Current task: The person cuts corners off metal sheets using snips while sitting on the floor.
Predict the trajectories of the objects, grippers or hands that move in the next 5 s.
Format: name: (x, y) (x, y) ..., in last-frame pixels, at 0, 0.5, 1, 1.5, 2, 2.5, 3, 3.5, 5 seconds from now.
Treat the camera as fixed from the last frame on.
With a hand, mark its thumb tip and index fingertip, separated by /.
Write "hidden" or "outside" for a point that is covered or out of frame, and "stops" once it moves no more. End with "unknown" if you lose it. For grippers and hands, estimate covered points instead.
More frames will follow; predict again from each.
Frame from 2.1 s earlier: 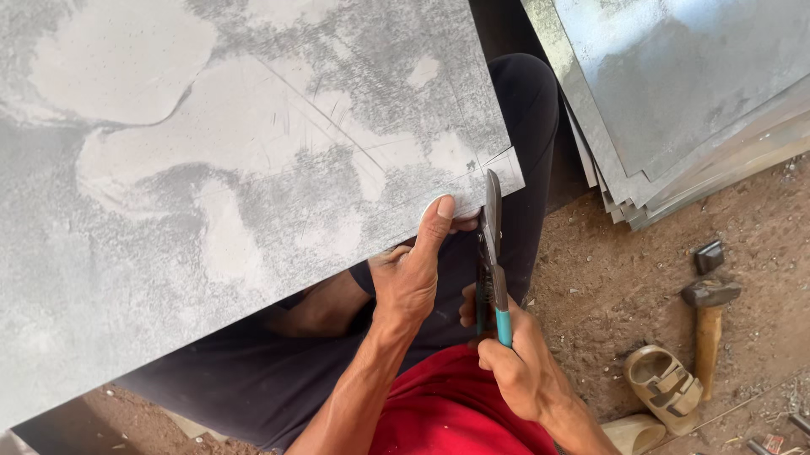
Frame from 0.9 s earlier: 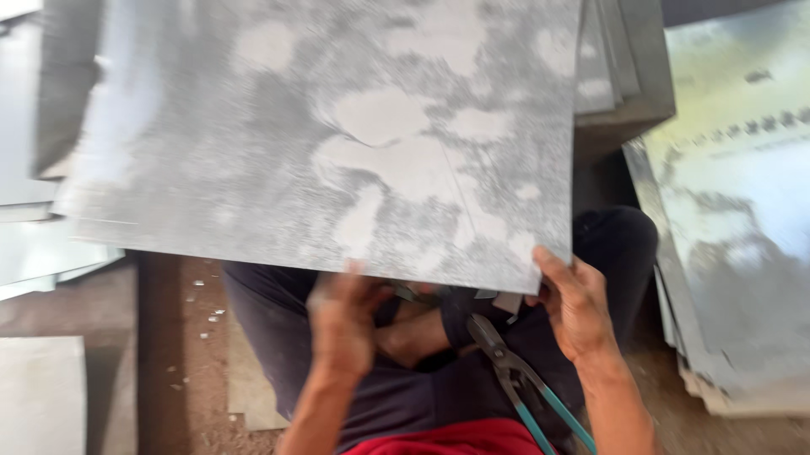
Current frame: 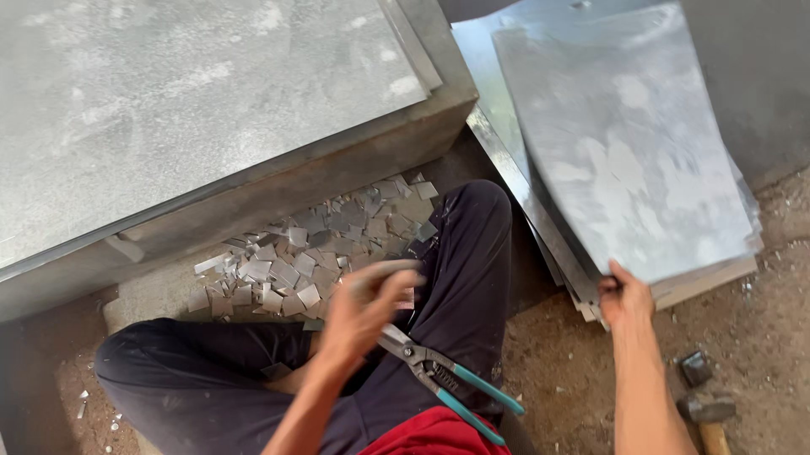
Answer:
tin snips with teal handles: (424, 361) (424, 361) (456, 316) (346, 336) (197, 339) (201, 330) (368, 303) (369, 281) (293, 333)
galvanized sheet with large pale blotches: (620, 145) (611, 181) stops
mottled galvanized sheet with white streaks: (177, 95) (177, 95) (212, 106) (254, 134) (271, 160) (256, 170) (251, 211) (243, 228) (334, 153)
left hand: (407, 277)/(412, 265) (40, 172)/outside (19, 270)/outside (210, 318)/(223, 311) (214, 310)/(222, 301) (179, 279)/(196, 302) (331, 259)/(334, 289) (369, 243)/(374, 239) (259, 295)/(260, 287)
right hand: (616, 260)/(620, 260) (498, 314)/(523, 324) (507, 338)/(520, 338) (444, 372)/(426, 356) (326, 389)/(320, 364) (331, 373)/(330, 372) (442, 378)/(430, 341) (411, 367)/(402, 335) (391, 391)/(381, 380)

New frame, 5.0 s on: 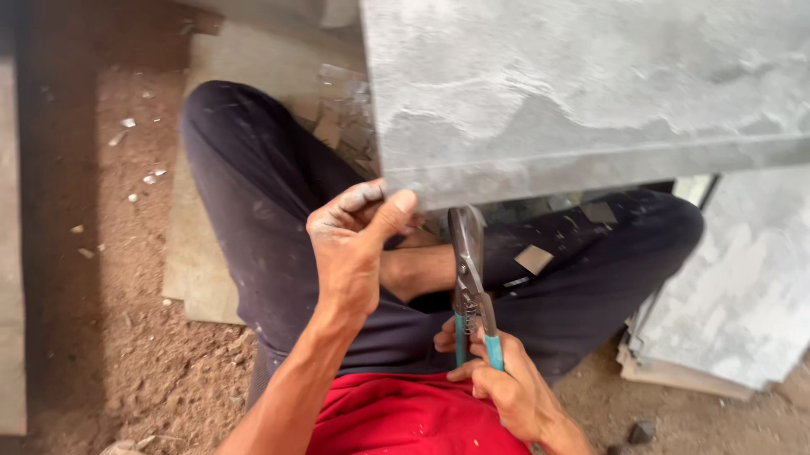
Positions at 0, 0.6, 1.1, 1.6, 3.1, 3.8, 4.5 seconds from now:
tin snips with teal handles: (471, 291) (461, 266) (497, 317) (569, 309) (573, 320) (450, 248) (462, 247)
mottled galvanized sheet with white streaks: (595, 82) (556, 78) (544, 90) (480, 87) (404, 36) (557, 28) (581, 44)
left hand: (404, 200)/(404, 188) (415, 192)/(411, 187) (429, 173)/(432, 225) (605, 228)/(595, 223) (27, 2)/outside (394, 173)/(401, 165) (419, 51)/(409, 119)
right hand: (476, 367)/(447, 338) (464, 339)/(449, 321) (509, 387)/(483, 358) (543, 373)/(522, 321) (548, 369)/(538, 358) (448, 331)/(424, 278) (453, 316)/(448, 315)

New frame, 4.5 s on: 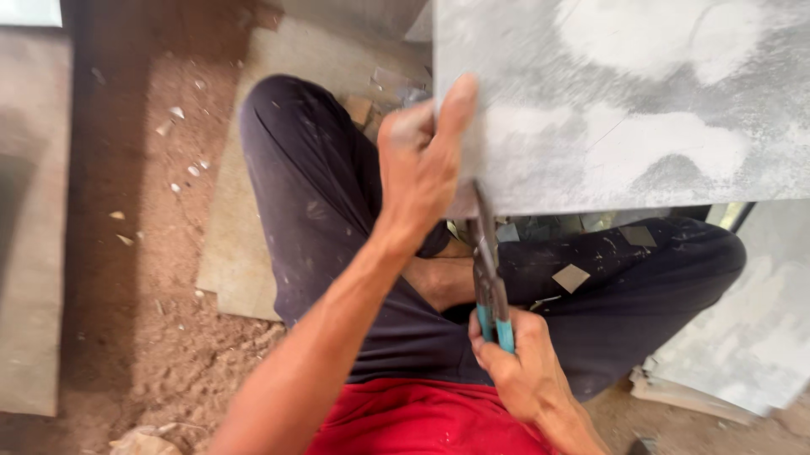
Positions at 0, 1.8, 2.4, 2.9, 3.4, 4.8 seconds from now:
tin snips with teal handles: (490, 278) (562, 316) (506, 310) (495, 291) (532, 337) (551, 358)
mottled galvanized sheet with white streaks: (626, 95) (486, 118) (658, 145) (603, 132) (674, 138) (478, 76)
left hand: (459, 93)/(446, 157) (483, 250)/(482, 249) (449, 233)/(453, 230) (455, 231)/(461, 228) (498, 197)/(494, 241) (656, 274)/(617, 246)
right hand: (481, 348)/(476, 347) (561, 369)/(557, 360) (513, 394)/(480, 352) (494, 366)/(482, 350) (545, 407)/(518, 374) (538, 377)/(544, 359)

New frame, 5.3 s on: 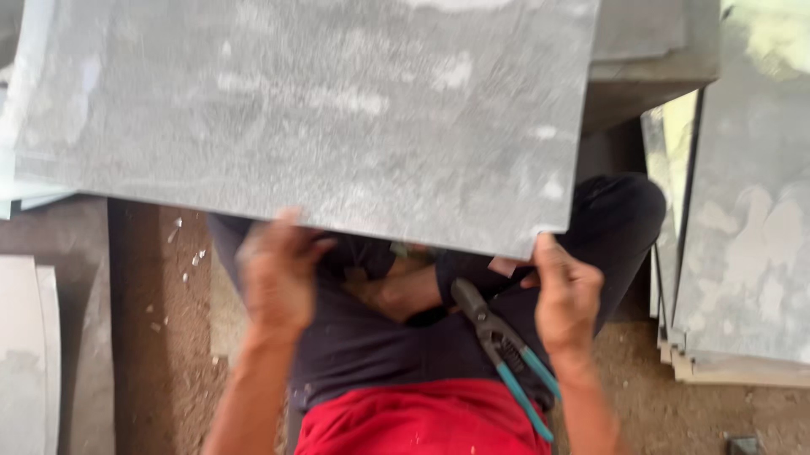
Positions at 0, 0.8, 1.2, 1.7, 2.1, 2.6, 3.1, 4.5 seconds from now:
tin snips with teal handles: (499, 344) (499, 344) (499, 344) (533, 340) (499, 307) (328, 266) (315, 247) (552, 285)
mottled galvanized sheet with white streaks: (310, 101) (792, 138) (773, 144) (802, 213) stops
smooth shiny galvanized sheet: (633, 25) (633, 25) (633, 25) outside outside (454, 58) (457, 72) (358, 150)
left hand: (291, 215)/(296, 218) (600, 227)/(600, 216) (318, 117)/(320, 105) (301, 127)/(275, 112) (285, 194)/(290, 194) (316, 222)/(327, 217) (312, 219)/(320, 214) (524, 233)/(526, 229)
right hand: (545, 244)/(525, 249) (752, 358)/(743, 352) (688, 294)/(683, 282) (550, 376)/(593, 353) (550, 367)/(542, 346) (422, 347)/(405, 309) (421, 326)/(410, 312) (521, 370)/(508, 350)

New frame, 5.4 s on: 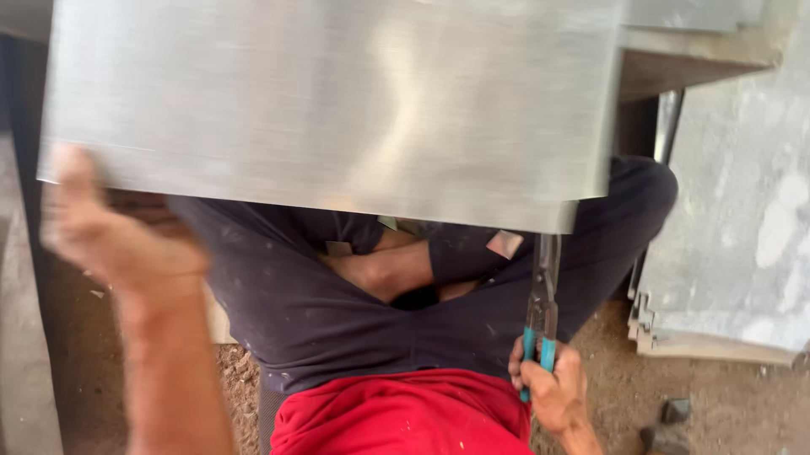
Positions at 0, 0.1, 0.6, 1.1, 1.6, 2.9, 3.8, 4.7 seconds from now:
tin snips with teal handles: (542, 310) (528, 313) (448, 278) (450, 283) (562, 330) (546, 313) (456, 293) (437, 269)
smooth shiny galvanized sheet: (335, 95) (452, 87) (506, 82) (490, 93) (419, 88) (420, 71) (504, 37) (480, 60)
left hand: (140, 168)/(184, 151) (251, 199)/(271, 187) (389, 212)/(392, 208) (374, 139)/(372, 185) (540, 234)/(541, 239) (538, 243)/(519, 209) (348, 205)/(349, 189) (330, 104)/(338, 165)
right hand: (527, 368)/(514, 364) (516, 369)/(503, 360) (454, 359)/(435, 308) (453, 342)/(450, 342) (528, 404)/(514, 353) (540, 367)/(537, 358) (474, 375)/(446, 326) (448, 335)/(447, 334)

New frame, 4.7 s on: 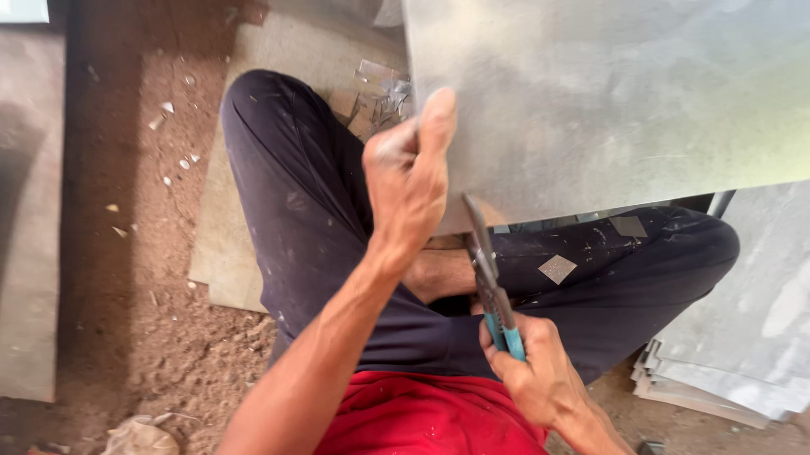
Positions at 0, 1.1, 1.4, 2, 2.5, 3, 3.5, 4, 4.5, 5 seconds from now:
tin snips with teal handles: (491, 284) (589, 336) (590, 341) (593, 354) (532, 296) (532, 290) (591, 372) (602, 348) (591, 352) (594, 381)
smooth shiny galvanized sheet: (614, 95) (526, 136) (500, 115) (527, 116) (691, 134) (680, 123) (530, 90) (550, 135) (550, 90) outside
left hand: (439, 107)/(430, 169) (626, 278)/(625, 269) (643, 253)/(617, 241) (327, 145)/(347, 139) (513, 225)/(510, 221) (512, 186)/(498, 205) (584, 258)/(567, 267) (638, 289)/(630, 282) (606, 273)/(601, 268) (620, 325)/(611, 294)
right hand: (495, 353)/(492, 350) (551, 387)/(542, 383) (582, 388)/(575, 379) (566, 405)/(554, 394) (524, 374)/(500, 328) (521, 355)/(516, 357) (556, 432)/(537, 391) (568, 406)/(555, 361) (578, 394)/(586, 380) (639, 334)/(635, 310)

